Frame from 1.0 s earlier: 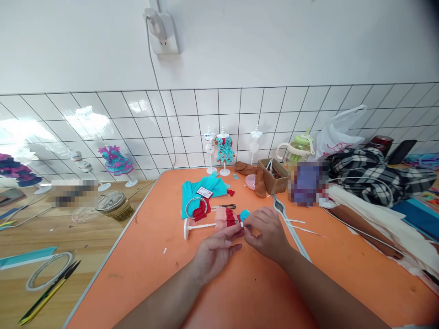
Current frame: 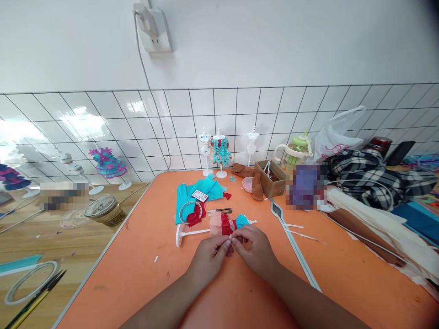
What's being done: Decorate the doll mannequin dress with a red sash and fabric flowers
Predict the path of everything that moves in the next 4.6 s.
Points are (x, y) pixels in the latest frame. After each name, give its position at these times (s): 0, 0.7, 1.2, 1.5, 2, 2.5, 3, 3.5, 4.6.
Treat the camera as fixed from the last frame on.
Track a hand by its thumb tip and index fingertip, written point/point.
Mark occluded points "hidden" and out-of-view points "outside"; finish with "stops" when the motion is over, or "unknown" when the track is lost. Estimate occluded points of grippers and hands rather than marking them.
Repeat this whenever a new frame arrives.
small piece of white tape: (231, 237) (228, 241) (229, 239) (229, 236) (229, 241) (230, 244) (234, 248) hidden hidden
left hand: (231, 242)/(237, 251) (230, 243)/(236, 254) (231, 240)/(229, 260) (229, 239)/(232, 255) (229, 243)/(234, 257) (230, 248)/(235, 262) (234, 250)/(242, 248) (232, 249)/(239, 236) (232, 245)/(237, 241)
right hand: (235, 239)/(234, 244) (236, 244)/(230, 242) (236, 241)/(230, 239) (235, 245)/(228, 239) (234, 244)/(229, 241) (236, 245)/(235, 250) (244, 229)/(246, 231) (270, 177)/(268, 175) (238, 235)/(229, 230)

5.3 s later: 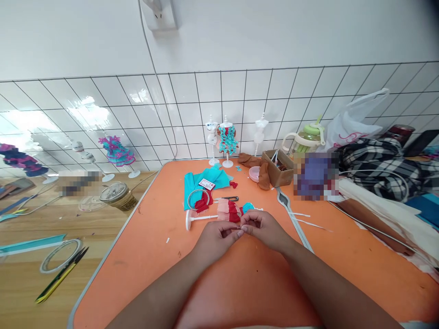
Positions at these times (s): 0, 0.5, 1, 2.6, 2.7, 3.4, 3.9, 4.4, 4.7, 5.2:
left hand: (243, 230)/(243, 233) (222, 211)/(217, 206) (228, 206)/(223, 211) (222, 207)/(221, 217) (224, 209)/(221, 218) (220, 213)/(218, 219) (221, 212)/(218, 218) (220, 204)/(220, 215) (219, 210)/(218, 214) (204, 215)/(209, 212)
right hand: (241, 227)/(243, 229) (231, 222)/(229, 222) (232, 219)/(229, 219) (232, 219)/(225, 212) (232, 219)/(225, 213) (231, 217)/(227, 205) (230, 220)/(220, 209) (230, 221)/(220, 209) (229, 222)/(219, 213) (250, 225)/(245, 200)

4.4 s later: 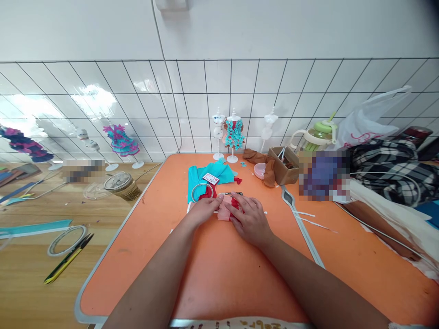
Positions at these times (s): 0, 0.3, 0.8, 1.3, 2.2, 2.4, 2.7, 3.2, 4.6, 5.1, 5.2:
white doll mannequin in a turquoise, red and pink dress: (226, 207) (226, 207) (224, 209) (217, 185) (219, 192) (222, 193) (226, 191) (225, 190) (236, 195) stops
left hand: (225, 199)/(224, 210) (224, 205)/(221, 209) (208, 209)/(213, 207) (218, 200)/(219, 206) (226, 209)/(218, 221) (229, 210)/(226, 218) (228, 206)/(225, 216) (229, 205)/(225, 212) (233, 209)/(231, 217) stops
right hand: (234, 216)/(224, 204) (233, 218)/(223, 208) (254, 222)/(250, 196) (267, 196)/(273, 177) (233, 195)/(220, 188) (235, 196)/(227, 194) (241, 195)/(238, 191) (243, 192)/(242, 191) (248, 180)/(246, 179) (239, 191)/(241, 172) (254, 181)/(253, 168)

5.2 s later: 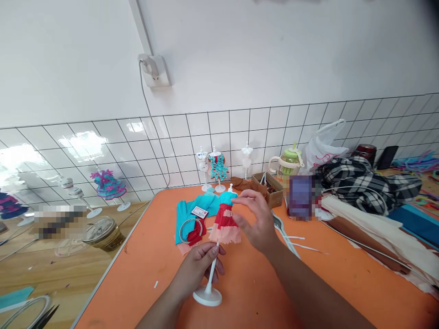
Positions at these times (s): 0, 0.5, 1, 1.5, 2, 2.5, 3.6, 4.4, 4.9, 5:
white doll mannequin in a turquoise, red and pink dress: (222, 232) (222, 257) (225, 252) (223, 256) (226, 254) (228, 255) (226, 256) (221, 258) stops
left hand: (220, 246)/(222, 256) (207, 257)/(206, 268) (212, 255)/(211, 260) (212, 253)/(211, 254) (214, 248)/(217, 256) (222, 248)/(220, 254) (224, 258)/(222, 259) (213, 250)/(211, 259) stops
right hand: (234, 216)/(232, 203) (273, 233)/(270, 232) (254, 243)/(251, 240) (227, 246)/(221, 246) (232, 252)/(229, 253) (232, 253)/(229, 247) (242, 241)/(236, 240) (229, 254)/(226, 250) (223, 256)/(224, 254) (223, 254)/(224, 253)

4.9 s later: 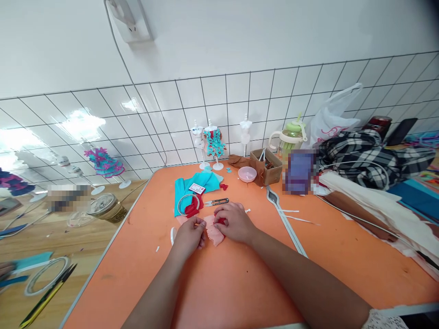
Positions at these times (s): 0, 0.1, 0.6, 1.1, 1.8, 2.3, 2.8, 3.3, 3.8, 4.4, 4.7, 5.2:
white doll mannequin in a turquoise, red and pink dress: (213, 228) (213, 226) (212, 228) (213, 227) (212, 227) (186, 199) (184, 203) (180, 206) stops
left hand: (206, 222)/(205, 227) (206, 223)/(206, 228) (204, 224)/(202, 231) (181, 234)/(181, 231) (200, 230)/(200, 236) (188, 212)/(193, 218) (190, 218)/(194, 225) (192, 219)/(195, 223) (186, 215)/(188, 227) (181, 211)/(184, 226) (177, 217)/(186, 223) (182, 218)/(194, 213)
right hand: (216, 226)/(217, 224) (216, 224)/(217, 224) (217, 221)/(214, 209) (283, 204)/(280, 202) (240, 219)/(236, 217) (206, 191)/(207, 179) (201, 204)/(192, 203) (198, 211)/(189, 210) (192, 214)/(190, 213) (194, 212)/(189, 212) (199, 210)/(187, 198) (193, 215)/(188, 215)

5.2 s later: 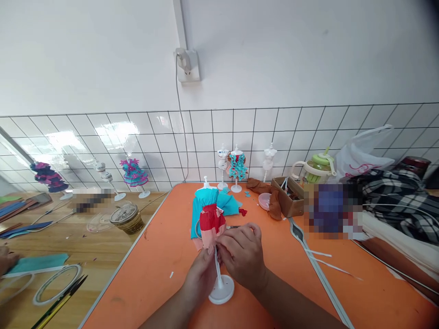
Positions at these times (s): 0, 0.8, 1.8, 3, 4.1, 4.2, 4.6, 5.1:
left hand: (215, 244)/(225, 241) (220, 245)/(215, 261) (224, 244)/(218, 259) unknown
right hand: (223, 242)/(218, 242) (228, 238)/(223, 236) (227, 241)/(225, 243) (226, 240)/(226, 242) (226, 237)/(223, 237) (226, 237)/(223, 238) (229, 231)/(231, 215) (228, 233)/(227, 213)

